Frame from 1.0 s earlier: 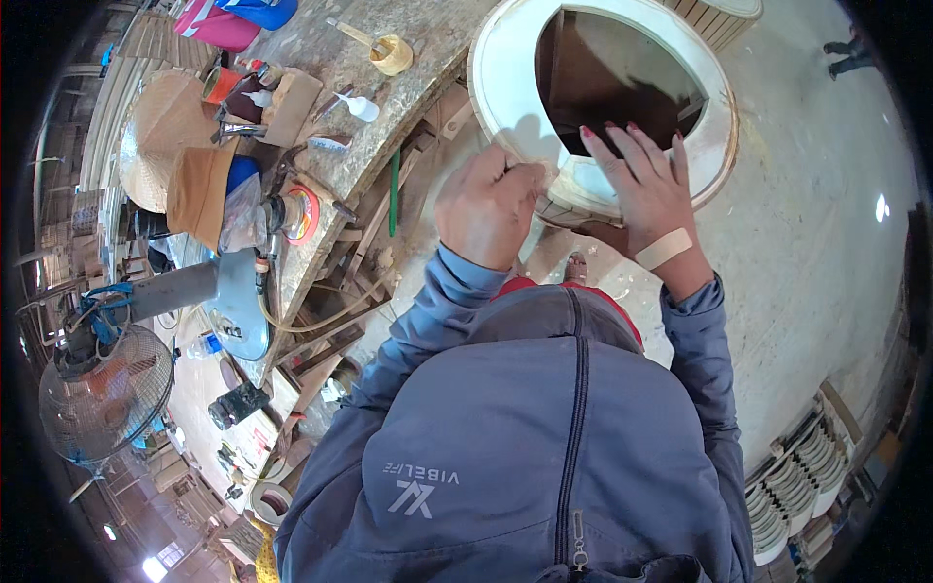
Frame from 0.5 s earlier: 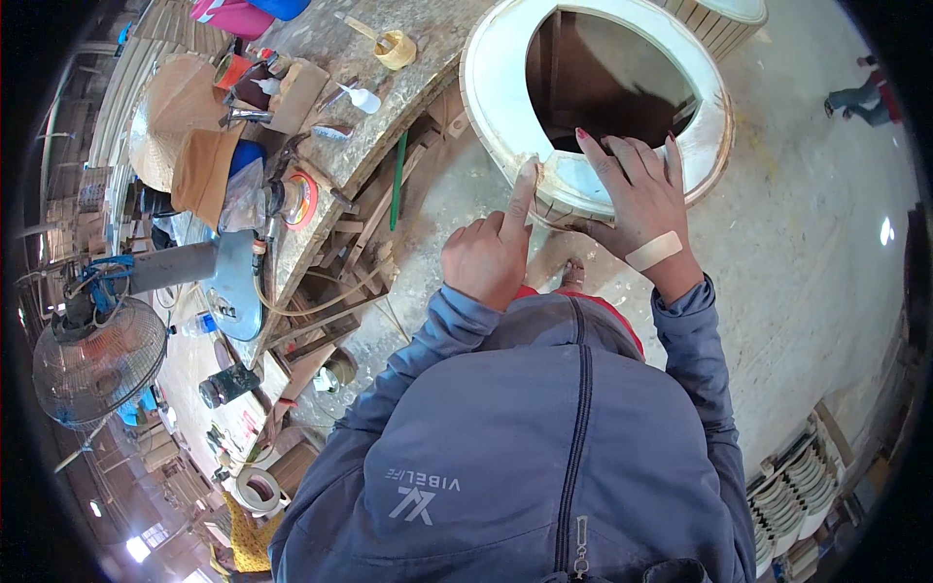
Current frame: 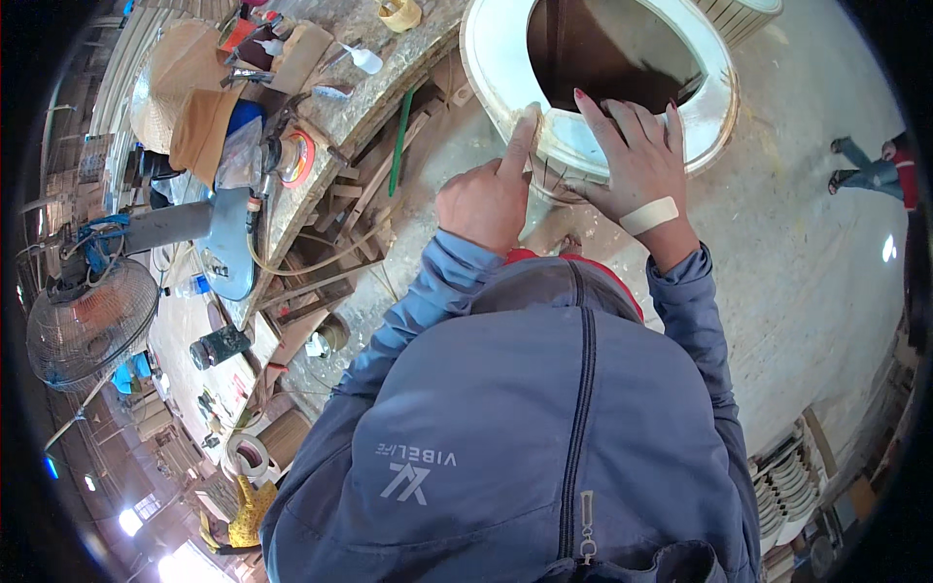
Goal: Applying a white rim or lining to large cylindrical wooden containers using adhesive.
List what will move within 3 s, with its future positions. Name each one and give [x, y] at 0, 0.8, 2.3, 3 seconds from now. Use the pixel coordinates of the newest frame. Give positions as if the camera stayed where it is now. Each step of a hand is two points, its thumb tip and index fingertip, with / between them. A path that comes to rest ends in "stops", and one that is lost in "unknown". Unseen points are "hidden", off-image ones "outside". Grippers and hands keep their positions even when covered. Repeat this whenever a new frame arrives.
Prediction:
left hand: [521, 192]/[522, 120] [550, 214]/[550, 133] [527, 199]/[535, 123] [521, 184]/[528, 109]

